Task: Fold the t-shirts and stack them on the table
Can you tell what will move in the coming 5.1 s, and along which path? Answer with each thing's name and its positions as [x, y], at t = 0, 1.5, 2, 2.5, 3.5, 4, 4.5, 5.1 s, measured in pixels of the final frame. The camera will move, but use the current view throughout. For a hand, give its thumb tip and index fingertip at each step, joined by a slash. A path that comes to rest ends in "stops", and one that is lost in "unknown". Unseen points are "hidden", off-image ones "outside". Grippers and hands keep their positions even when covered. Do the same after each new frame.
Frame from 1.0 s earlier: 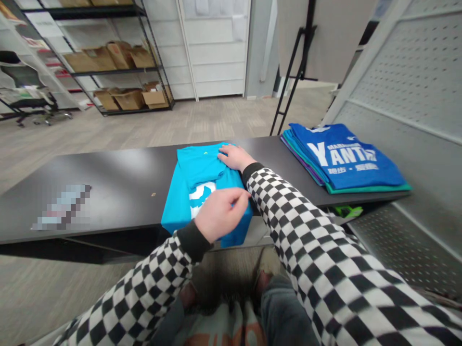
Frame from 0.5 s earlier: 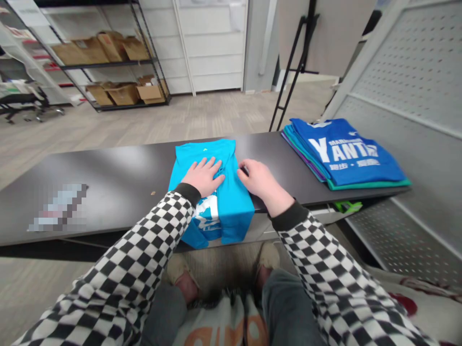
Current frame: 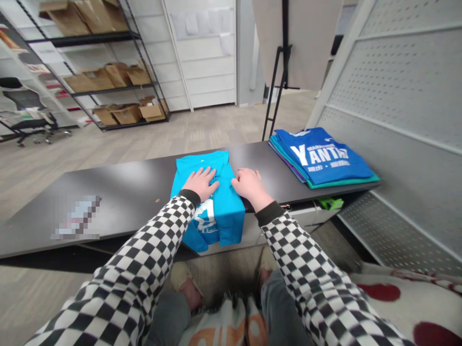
left hand: [219, 183]/[216, 170] [220, 183]/[216, 170] [222, 177]/[216, 165] [171, 233]/[171, 233] [196, 248]/[191, 247] [202, 254]/[199, 243] [205, 266]/[201, 256] [196, 248]/[199, 239]
right hand: [236, 179]/[235, 182] [234, 167]/[232, 166] [205, 248]/[194, 235] [193, 239]/[198, 230] [219, 249]/[223, 249] [227, 241]/[230, 231] [221, 253]/[227, 255] [198, 251]/[201, 253]

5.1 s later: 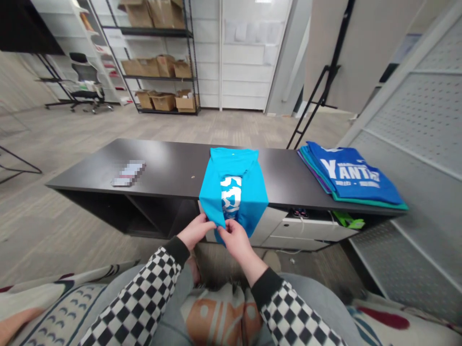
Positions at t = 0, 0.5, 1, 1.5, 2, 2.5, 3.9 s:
left hand: [219, 224]/[221, 218] [208, 202]/[208, 206] [210, 176]/[214, 172] [241, 177]/[239, 173] [247, 156]/[240, 166] [257, 176]/[254, 175] [216, 152]/[218, 152]
right hand: [219, 227]/[221, 230] [215, 225]/[219, 221] [218, 196]/[219, 207] [215, 201]/[218, 209] [214, 200]/[217, 209] [215, 205]/[216, 210] [220, 211]/[219, 219]

